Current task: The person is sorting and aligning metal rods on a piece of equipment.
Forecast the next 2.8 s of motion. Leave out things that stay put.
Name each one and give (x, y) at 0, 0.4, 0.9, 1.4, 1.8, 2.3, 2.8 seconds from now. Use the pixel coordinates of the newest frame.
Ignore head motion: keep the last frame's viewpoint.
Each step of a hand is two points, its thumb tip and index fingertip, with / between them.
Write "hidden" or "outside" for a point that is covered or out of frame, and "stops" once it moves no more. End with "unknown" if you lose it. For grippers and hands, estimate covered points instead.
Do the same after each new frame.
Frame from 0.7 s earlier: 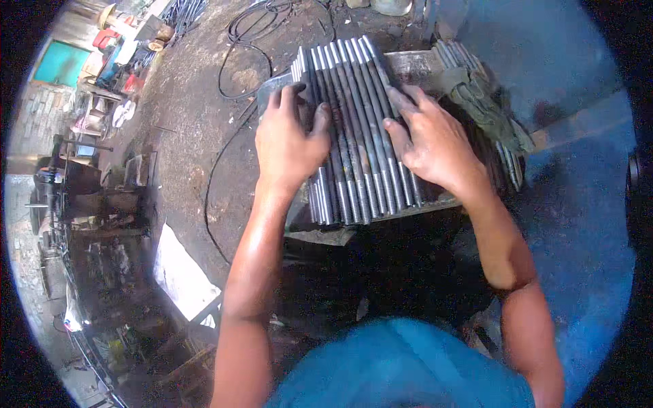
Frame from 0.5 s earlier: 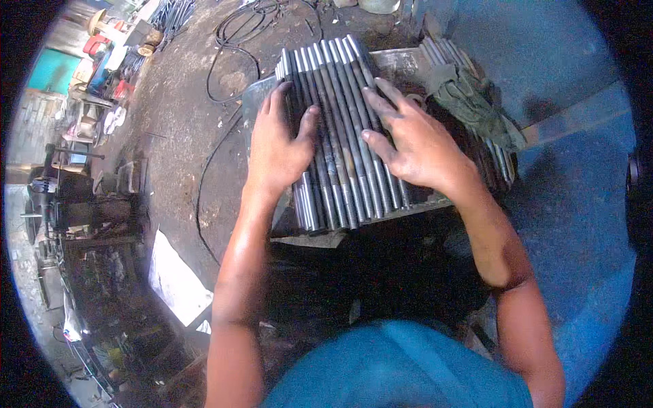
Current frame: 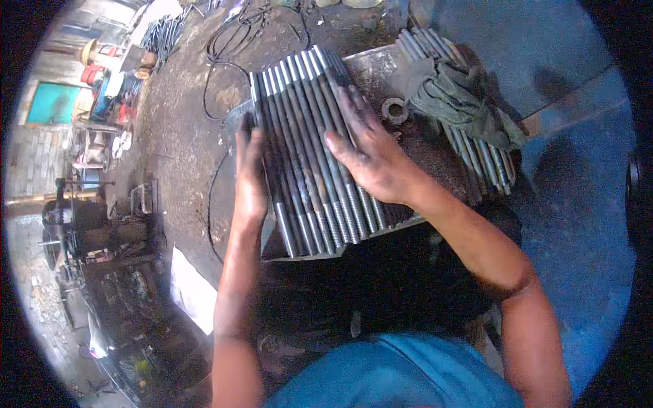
bunch of threaded metal rods: (311, 153) (313, 139) stops
dark green rag: (459, 100) (459, 100) (447, 103) (338, 79) (272, 167) (223, 167) (263, 159)
left hand: (261, 130)/(264, 108) (235, 128)/(235, 112) (258, 104)/(230, 92) (300, 89)/(363, 94) (200, 208)/(273, 187) (70, 157)/(163, 73) (145, 206)/(186, 190)
right hand: (324, 143)/(346, 87) (351, 117)/(360, 66) (458, 101)/(457, 66) (308, 21)/(331, 38) (71, 90)/(203, 101) (221, 167)/(253, 143) (246, 174)/(258, 176)

